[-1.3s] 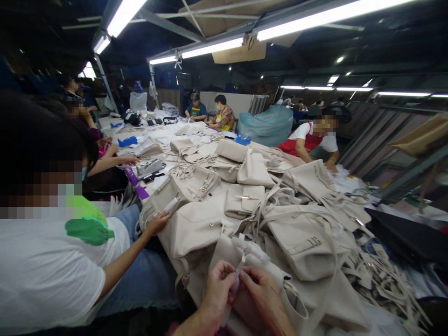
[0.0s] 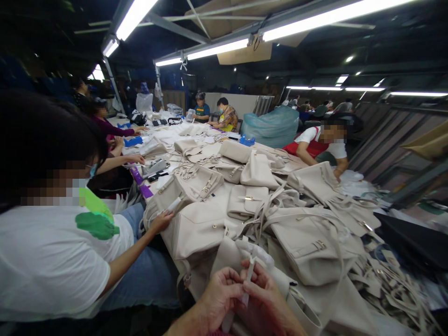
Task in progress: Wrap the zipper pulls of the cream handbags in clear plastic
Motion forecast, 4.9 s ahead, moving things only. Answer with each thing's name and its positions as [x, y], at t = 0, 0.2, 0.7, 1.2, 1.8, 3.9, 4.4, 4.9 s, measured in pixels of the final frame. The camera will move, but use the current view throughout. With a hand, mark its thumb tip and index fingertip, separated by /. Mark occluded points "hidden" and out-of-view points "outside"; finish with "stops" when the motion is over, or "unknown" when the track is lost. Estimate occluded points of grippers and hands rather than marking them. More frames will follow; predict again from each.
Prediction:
cream handbag with side zippers: [253, 284] [254, 283] [255, 283] [255, 282] [255, 283] hidden [268, 311] [271, 305]
long clear plastic wrap: [244, 295] [243, 291] [246, 301] [244, 301] [243, 297] hidden hidden [266, 320]
left hand: [249, 289]/[239, 284] [248, 290]/[238, 282] [248, 293]/[239, 287] [244, 300]/[237, 289] [242, 295]/[234, 284] unknown
right hand: [247, 285]/[246, 265] [248, 284]/[243, 273] [249, 291]/[241, 283] [248, 300]/[239, 284] [253, 294]/[242, 280] unknown

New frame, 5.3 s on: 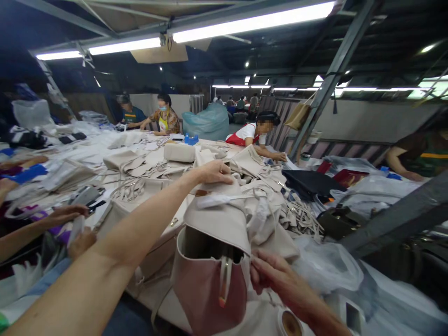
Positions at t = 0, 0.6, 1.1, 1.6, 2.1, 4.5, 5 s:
cream handbag with side zippers: [214, 257] [206, 253] [205, 270] [209, 268] [211, 247] [208, 263] [208, 260]
left hand: [230, 185]/[227, 185] [214, 267]/[219, 281] [225, 283]/[226, 304] [221, 274]/[222, 280] [222, 272]/[214, 284] [210, 270]/[208, 276] [204, 271]/[203, 275]
right hand: [250, 258]/[251, 274] [233, 253]/[229, 251] [222, 275]/[223, 283] [225, 284]/[225, 293] outside/[288, 331] [334, 269]/[326, 268] [328, 272]/[318, 270]

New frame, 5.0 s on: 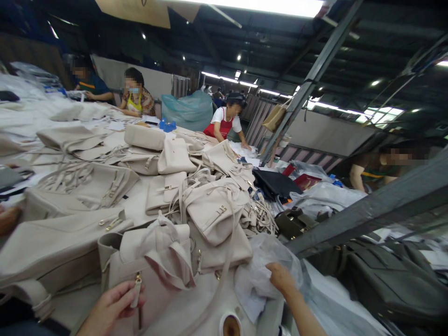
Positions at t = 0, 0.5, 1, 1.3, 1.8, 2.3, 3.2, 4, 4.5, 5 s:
cream handbag with side zippers: [148, 271] [150, 271] [150, 272] [150, 272] [147, 277] [144, 280] [147, 279] [145, 280] [143, 278] [145, 275]
small clear plastic piece: hidden hidden hidden [286, 259] [176, 301] [142, 305] [135, 309] [133, 310] [134, 304] [133, 305]
right hand: [274, 272]/[266, 269] [272, 272]/[264, 267] [275, 270]/[267, 266] [287, 260]/[287, 256] [183, 296]/[183, 293] [138, 292]/[144, 298] [137, 296]/[139, 302] [141, 290]/[141, 292] [135, 293]/[137, 301] [137, 291]/[141, 301]

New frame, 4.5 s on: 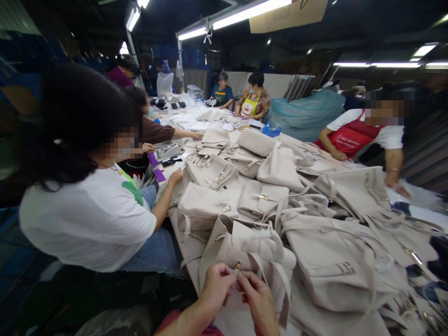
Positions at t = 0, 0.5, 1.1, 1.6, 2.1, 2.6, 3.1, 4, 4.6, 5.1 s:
cream handbag with side zippers: [244, 266] [246, 265] [245, 263] [246, 261] [246, 260] [247, 260] [245, 260] [246, 259] stops
small clear plastic piece: [234, 281] [234, 281] [234, 279] [236, 275] [237, 275] [238, 273] [237, 276] [235, 269] stops
left hand: [238, 277]/[233, 279] [232, 283]/[235, 280] [237, 274]/[236, 284] [235, 275]/[237, 277] [242, 267]/[235, 274] [241, 266]/[233, 273] [239, 266]/[233, 273] [241, 264]/[234, 274] [238, 260]/[236, 270] [239, 259]/[238, 273]
right hand: [238, 274]/[235, 279] [239, 273]/[239, 283] [238, 272]/[237, 280] [239, 268]/[236, 275] [238, 267]/[236, 276] [241, 270]/[236, 268] [241, 268]/[235, 272] [238, 268]/[239, 279] [236, 260]/[238, 274] [236, 259]/[234, 270]

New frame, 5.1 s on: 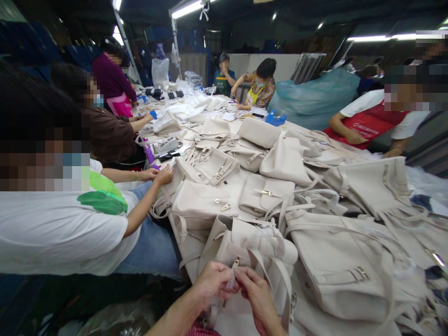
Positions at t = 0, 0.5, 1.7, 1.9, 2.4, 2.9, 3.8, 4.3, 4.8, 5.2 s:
cream handbag with side zippers: [245, 263] [245, 263] [247, 258] [247, 257] [246, 257] [247, 258] [240, 256] [241, 255] [243, 270] [244, 268]
small clear plastic piece: [232, 277] [232, 276] [233, 264] [233, 264] [231, 267] [233, 269] [235, 255] [236, 255] [234, 264] [234, 273]
left hand: [238, 268]/[237, 281] [238, 270]/[239, 282] [237, 259]/[235, 268] [236, 261]/[235, 271] [235, 267]/[236, 268] [239, 260]/[234, 268] [238, 255]/[237, 256] [238, 255]/[238, 254] [242, 265]/[236, 270] [238, 272]/[235, 279]
right hand: [235, 268]/[233, 279] [235, 262]/[237, 277] [237, 260]/[232, 262] [235, 258]/[233, 266] [236, 260]/[237, 270] [238, 258]/[237, 271] outside unknown

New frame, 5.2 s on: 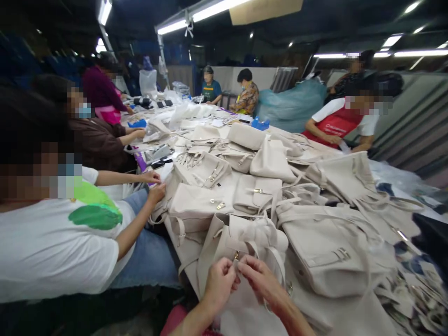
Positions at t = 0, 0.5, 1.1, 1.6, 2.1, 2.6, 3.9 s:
left hand: [239, 266]/[236, 274] [240, 268]/[239, 277] [234, 273]/[239, 259] [237, 270]/[238, 266] [236, 269]/[228, 268] [236, 270]/[225, 270] [232, 272]/[235, 275]
right hand: [239, 263]/[246, 276] [242, 263]/[248, 278] [237, 263]/[247, 278] [234, 269]/[239, 281] [236, 266]/[237, 277] [239, 268]/[239, 274] [236, 271]/[234, 277]

